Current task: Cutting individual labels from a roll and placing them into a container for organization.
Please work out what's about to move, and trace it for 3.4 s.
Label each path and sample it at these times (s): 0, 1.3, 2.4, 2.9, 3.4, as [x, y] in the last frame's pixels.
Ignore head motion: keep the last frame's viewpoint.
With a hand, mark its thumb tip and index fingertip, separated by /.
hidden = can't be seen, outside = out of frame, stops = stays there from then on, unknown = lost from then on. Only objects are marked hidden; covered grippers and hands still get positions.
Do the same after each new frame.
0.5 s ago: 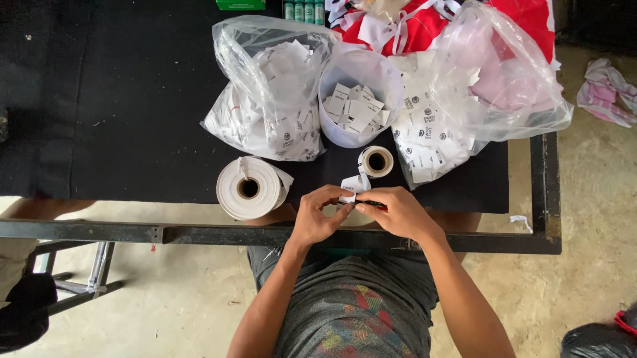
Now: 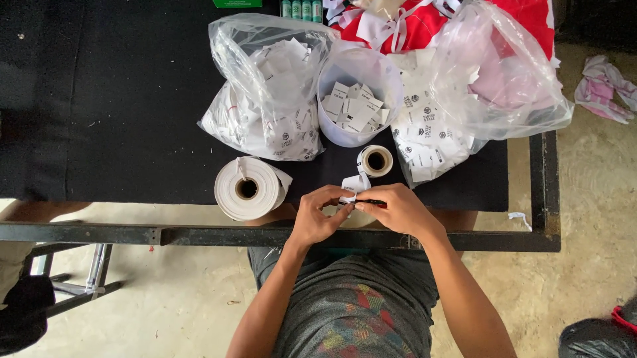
white printed label strip: [352, 187] [352, 187] [343, 208] [345, 189] [346, 168]
small black thread snips: [371, 203] [372, 202] [362, 200] [378, 191] [377, 188]
left hand: [353, 205]/[356, 194] [353, 204]/[354, 193] [351, 213]/[342, 202] [331, 190]/[333, 189] [347, 199]/[347, 186]
right hand: [359, 203]/[351, 200] [359, 200]/[353, 206] [356, 204]/[345, 193] [360, 192]/[360, 186] [357, 189]/[356, 189]

